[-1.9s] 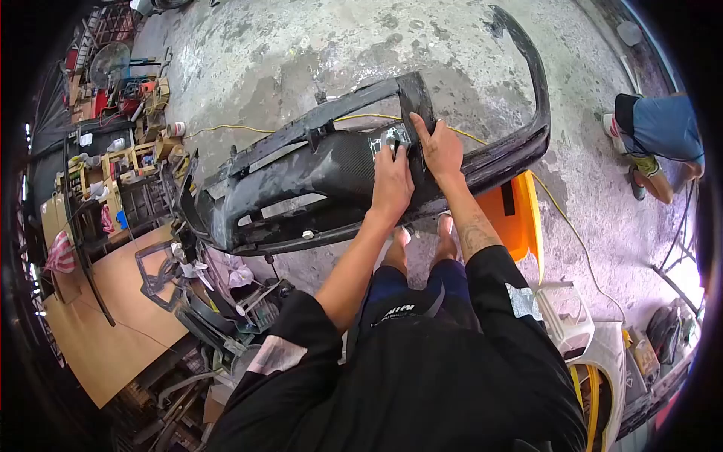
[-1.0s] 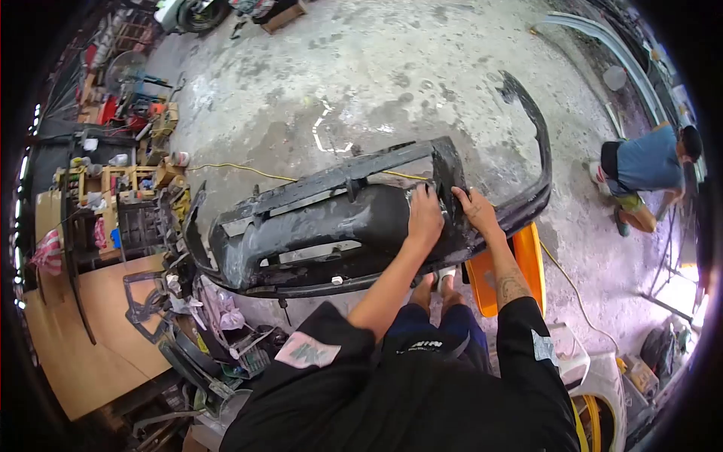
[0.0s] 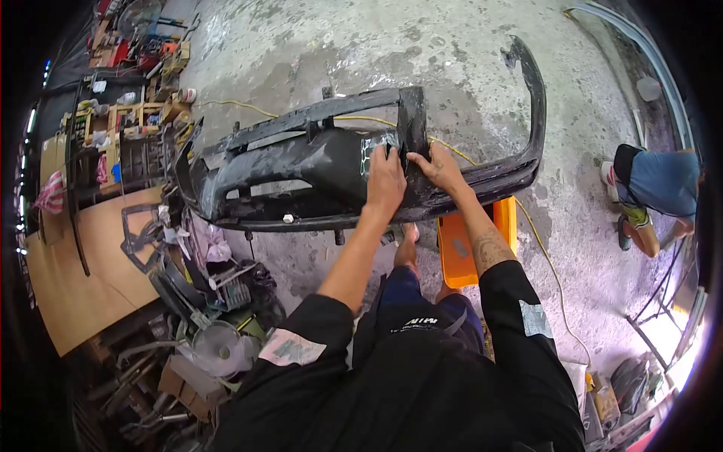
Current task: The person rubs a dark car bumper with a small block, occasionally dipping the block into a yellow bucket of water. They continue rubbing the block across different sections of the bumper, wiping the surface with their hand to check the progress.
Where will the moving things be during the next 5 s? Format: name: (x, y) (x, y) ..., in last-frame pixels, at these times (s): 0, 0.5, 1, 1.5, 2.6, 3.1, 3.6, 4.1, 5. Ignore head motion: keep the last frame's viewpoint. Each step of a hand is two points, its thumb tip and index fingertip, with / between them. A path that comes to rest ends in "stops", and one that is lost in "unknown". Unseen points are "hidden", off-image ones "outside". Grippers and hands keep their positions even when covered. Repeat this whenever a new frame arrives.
small black sanding block: (387, 150) (370, 120) (380, 127) (385, 152) (379, 123) (389, 143) (383, 116) (387, 136) (384, 135)
left hand: (396, 160)/(396, 151) (378, 130)/(377, 127) (387, 137)/(389, 133) (396, 162)/(395, 150) (387, 133)/(389, 127) (396, 151)/(397, 142) (390, 128)/(392, 120) (394, 145)/(394, 138) (390, 142)/(389, 139)

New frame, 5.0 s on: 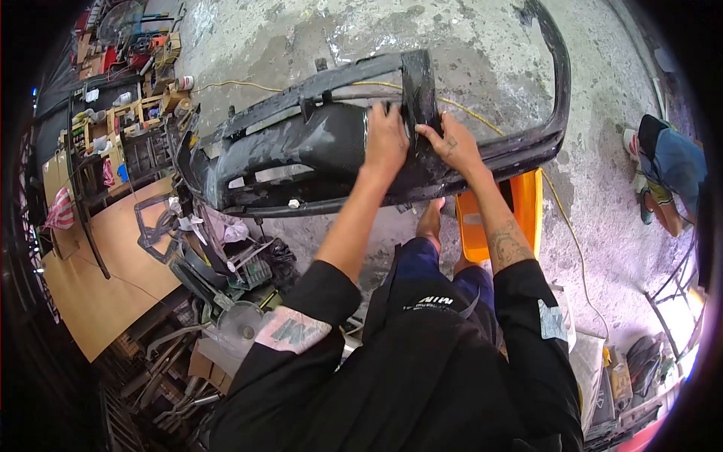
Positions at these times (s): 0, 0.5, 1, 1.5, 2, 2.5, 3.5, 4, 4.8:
small black sanding block: (387, 108) (380, 104) (372, 89) (376, 101) (294, 160) (229, 132) stops
left hand: (395, 116)/(394, 113) (392, 112)/(390, 110) (380, 98)/(379, 101) (388, 113)/(386, 109) (295, 170)/(292, 165) (231, 138)/(231, 136) stops
right hand: (416, 127)/(438, 122) (417, 127)/(438, 121) (419, 130)/(440, 121) (416, 128)/(437, 124) (414, 129)/(438, 122) (351, 138)/(362, 117) (481, 191)/(476, 195) (512, 209)/(508, 213) (309, 151)/(342, 121)

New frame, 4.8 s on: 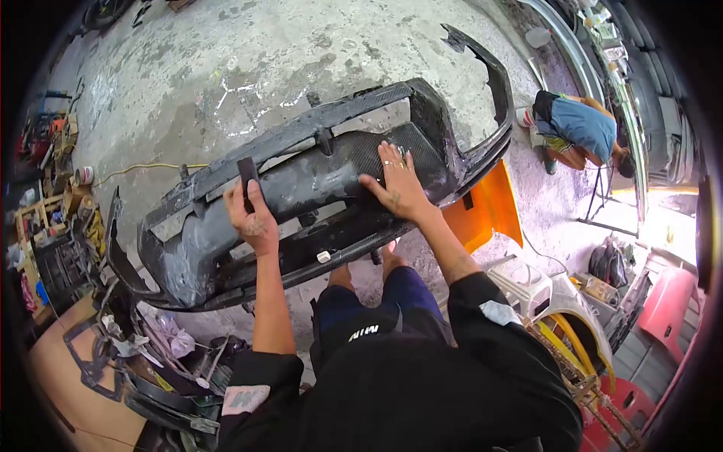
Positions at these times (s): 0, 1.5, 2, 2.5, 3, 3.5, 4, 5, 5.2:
small black sanding block: (247, 174) (407, 146) (392, 120) (409, 152) (407, 142) (404, 152) (389, 141) (395, 149) (388, 135)
left hand: (252, 183)/(245, 177) (417, 161)/(412, 152) (401, 134)/(397, 124) (418, 149)/(409, 144) (285, 178)/(267, 160) (219, 200)/(211, 194) (217, 200)/(213, 197) (217, 201)/(216, 201) (218, 201)/(217, 202)
right hand: (360, 179)/(381, 146) (427, 110)/(440, 108) (428, 112)/(440, 109) (455, 129)/(467, 110) (416, 148)/(415, 141) (405, 161)/(404, 145) (394, 151)/(394, 145) (389, 153)/(392, 150) (386, 145)/(389, 143)

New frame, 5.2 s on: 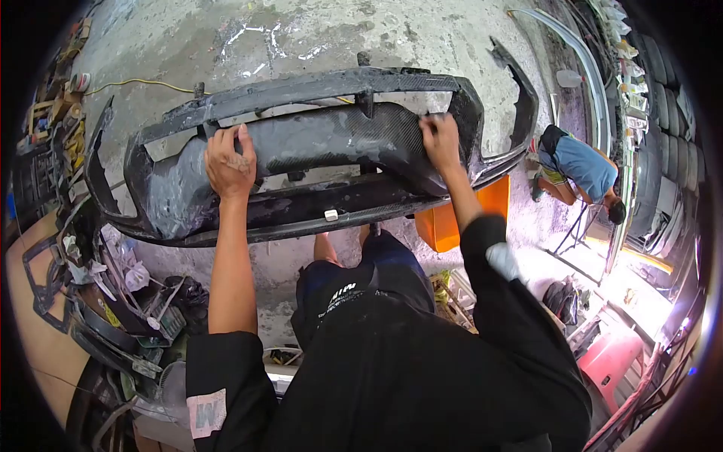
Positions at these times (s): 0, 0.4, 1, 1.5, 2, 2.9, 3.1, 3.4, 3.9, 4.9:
small black sanding block: (429, 119) (436, 151) (431, 121) (437, 149) (422, 107) (426, 113) (431, 131) (424, 108) (432, 133) (417, 108)
right hand: (424, 126)/(427, 126) (435, 156)/(437, 154) (426, 125)/(429, 124) (432, 152)/(435, 149) (419, 111)/(424, 108) (421, 119)/(426, 113) (426, 134)/(428, 130) (422, 117)/(424, 114) (429, 136)/(430, 131) (418, 113)/(420, 111)

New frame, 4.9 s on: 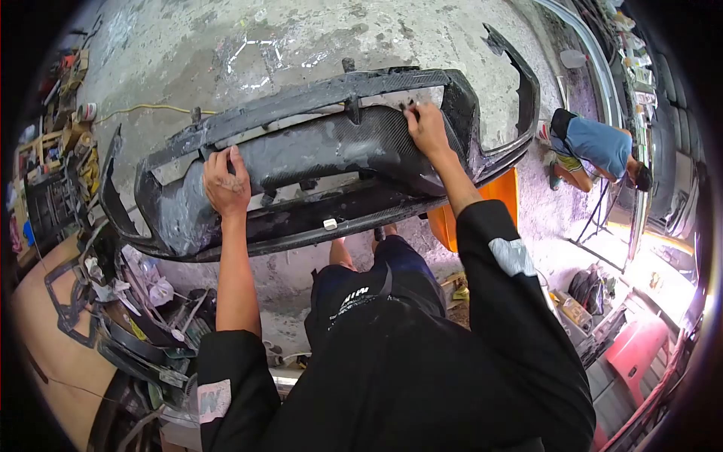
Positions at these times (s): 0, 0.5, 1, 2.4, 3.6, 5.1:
small black sanding block: (407, 108) (427, 142) (421, 113) (423, 139) (432, 158) (426, 140)
right hand: (408, 113)/(410, 111) (424, 142)/(425, 138) (421, 119)/(420, 116) (421, 136)/(424, 134) (431, 166)/(431, 163) (425, 145)/(426, 141)

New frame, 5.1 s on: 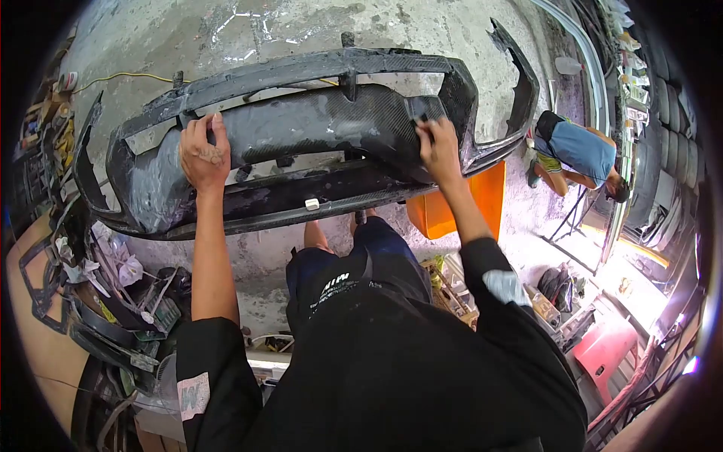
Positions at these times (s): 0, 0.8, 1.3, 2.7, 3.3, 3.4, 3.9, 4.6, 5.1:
small black sanding block: (421, 124) (424, 134) (415, 109) (416, 106) (423, 127) (421, 125) (414, 95) (414, 107) (415, 79)
right hand: (420, 129)/(421, 125) (420, 133)/(422, 130) (419, 117)/(419, 113) (415, 111)/(417, 110) (420, 131)/(421, 130) (418, 127)/(420, 126) (413, 103)/(416, 100) (413, 109)/(415, 109) (408, 81)/(411, 79)

